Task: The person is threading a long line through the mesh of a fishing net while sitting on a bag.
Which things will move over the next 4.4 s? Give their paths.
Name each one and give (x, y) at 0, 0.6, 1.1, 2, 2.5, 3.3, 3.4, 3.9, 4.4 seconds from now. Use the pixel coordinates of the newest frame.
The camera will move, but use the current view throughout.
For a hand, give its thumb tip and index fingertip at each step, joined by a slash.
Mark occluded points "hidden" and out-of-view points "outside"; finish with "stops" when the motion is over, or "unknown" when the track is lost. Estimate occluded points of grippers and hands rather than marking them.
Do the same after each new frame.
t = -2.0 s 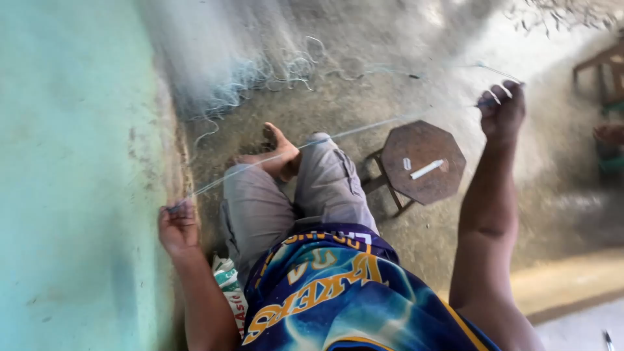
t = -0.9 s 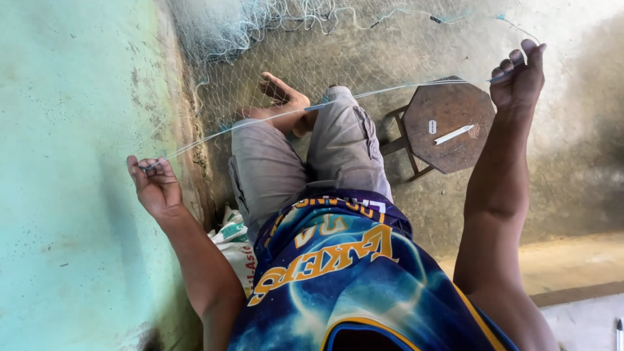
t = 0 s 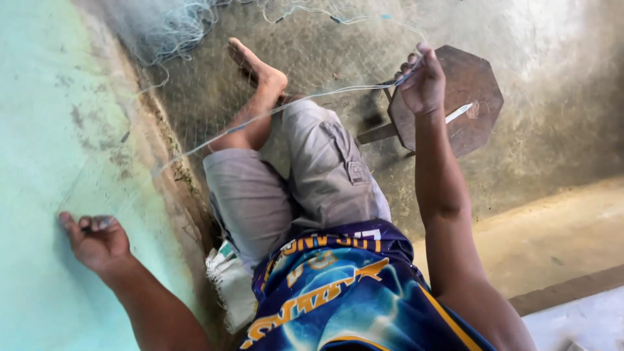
fishing net with blue weighted edge line: (258, 63) (294, 26) (266, 40) (265, 52) (260, 58) (253, 62) (249, 56) (217, 40) (224, 41)
left hand: (67, 219)/(61, 215) (104, 171)/(106, 172) (136, 173)/(125, 170) (124, 168)/(125, 171) (125, 168)/(125, 177) (149, 182)/(141, 177) (142, 183)/(140, 184) (48, 245)/(40, 216) (201, 123)/(203, 106)
right hand: (428, 49)/(419, 46) (425, 34)/(424, 34) (423, 28)/(428, 27) (444, 23)/(443, 23) (442, 21)/(443, 20) (396, 63)/(399, 55) (398, 48)/(401, 49) (430, 32)/(421, 34) (380, 62)/(363, 68)

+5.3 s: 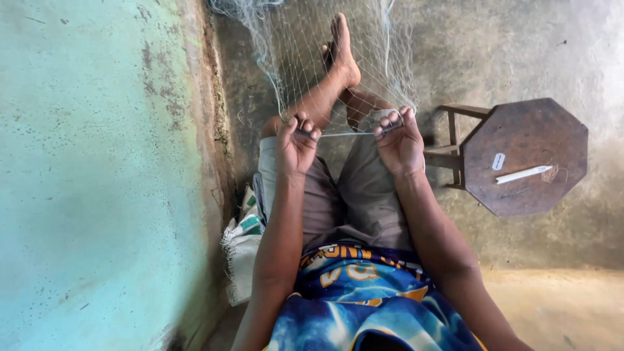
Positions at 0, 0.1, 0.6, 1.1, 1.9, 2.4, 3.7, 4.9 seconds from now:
fishing net with blue weighted edge line: (336, 63) (342, 67) (341, 70) (331, 71) (332, 71) (335, 72) (317, 86) (304, 84)
left hand: (293, 120)/(293, 119) (301, 121)/(297, 119) (325, 122)/(322, 116) (329, 116)/(314, 122) (297, 93)/(308, 111) (278, 123)/(286, 115) (249, 155)/(260, 154) (231, 172)/(233, 154)
right hand: (410, 112)/(403, 111) (409, 110)/(402, 108) (390, 115)/(381, 116) (379, 117)/(370, 120) (384, 118)/(374, 120) (399, 107)/(390, 102) (449, 129)/(439, 121) (543, 96)/(536, 88)

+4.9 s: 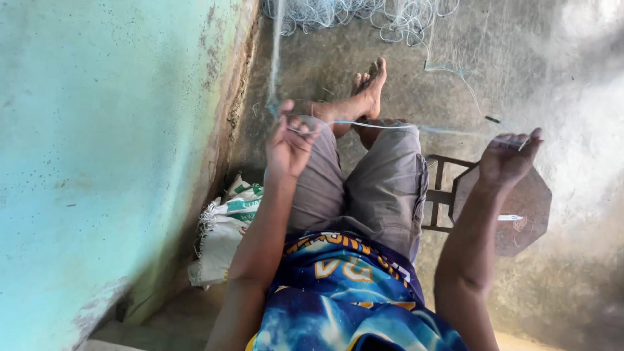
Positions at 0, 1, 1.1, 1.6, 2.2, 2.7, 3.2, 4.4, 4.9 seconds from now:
fishing net with blue weighted edge line: (371, 68) (357, 63) (357, 64) (371, 70) (374, 72) (393, 65) (395, 72) (372, 60) (396, 62)
left hand: (283, 120)/(290, 105) (348, 107)/(347, 101) (349, 108)/(347, 103) (339, 95)/(335, 86) (304, 88)/(306, 79) (292, 81)/(295, 77) (303, 135)/(305, 130) (322, 140)/(316, 125) (371, 134)/(372, 128)
right hand: (542, 139)/(540, 130) (404, 107)/(398, 99) (366, 117)/(370, 108) (418, 102)/(426, 98) (459, 116)/(459, 110) (501, 131)/(501, 125) (519, 123)/(518, 118) (498, 131)/(491, 130) (432, 136)/(421, 142)

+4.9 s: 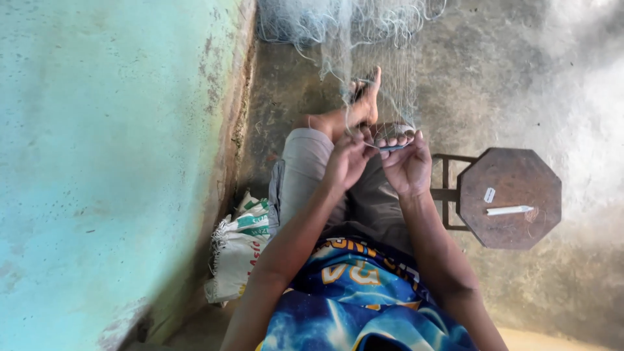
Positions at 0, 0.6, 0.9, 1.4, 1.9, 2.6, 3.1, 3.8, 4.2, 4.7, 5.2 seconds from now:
fishing net with blue weighted edge line: (375, 68) (375, 71) (379, 69) (411, 51) (395, 37) (396, 33) (407, 34) (370, 55) (372, 52) (388, 45) (407, 50)
left hand: (361, 138)/(361, 132) (267, 114)/(268, 109) (288, 130)/(287, 127) (310, 128)/(307, 126) (261, 102)/(251, 96) (235, 127)/(237, 130) (234, 131)/(235, 133) (230, 141)/(232, 145) (235, 154)/(237, 158) (235, 149)/(237, 153) (233, 143)/(233, 147)
right hand: (419, 134)/(408, 140) (482, 121)/(472, 122) (499, 119)/(489, 120) (580, 126)/(570, 127) (618, 120)/(610, 121) outside outside outside outside outside outside

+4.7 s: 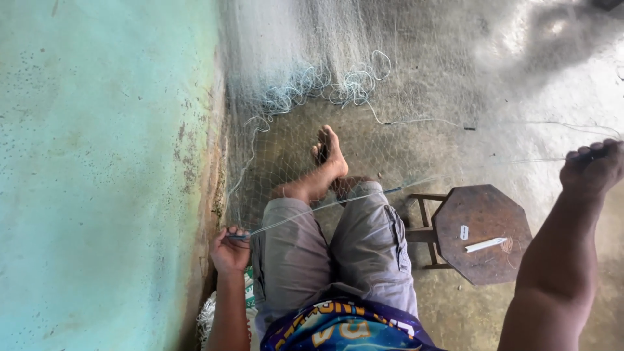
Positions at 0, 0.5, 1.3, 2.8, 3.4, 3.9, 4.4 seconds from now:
fishing net with blue weighted edge line: (351, 122) (368, 125) (374, 132) (341, 111) (345, 155) (343, 163) (326, 156)
left hand: (224, 229)/(226, 233) (221, 224)/(222, 227) (219, 228)/(219, 230) (283, 204)/(281, 197) (322, 217)/(320, 206) (323, 219)/(319, 207) (353, 224)/(348, 208)
right hand: (608, 142)/(608, 143) (603, 142)/(590, 144) (601, 144)/(587, 145) (331, 204)/(316, 217) (391, 205)/(385, 201) (414, 196)/(412, 190) (404, 193)/(384, 186)

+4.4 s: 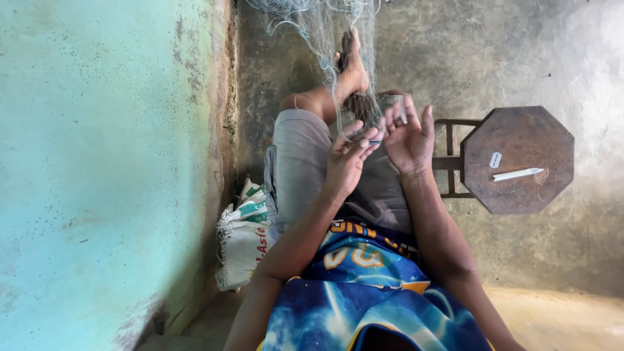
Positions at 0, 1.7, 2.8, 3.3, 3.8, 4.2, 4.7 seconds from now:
fishing net with blue weighted edge line: (341, 59) (391, 6) (361, 42) (345, 47) (341, 45) (361, 41) (371, 35)
left hand: (366, 142)/(361, 123) (255, 19)/(269, 25) (184, 124)/(193, 124) (206, 125)/(214, 123) (218, 122)/(228, 116) (225, 120)/(235, 116) (231, 118)/(239, 118)
right hand: (430, 108)/(407, 99) outside (479, 92)/(471, 90) (505, 86)/(500, 88) (526, 78)/(519, 80) (540, 77)/(530, 75) (535, 84)/(525, 84)

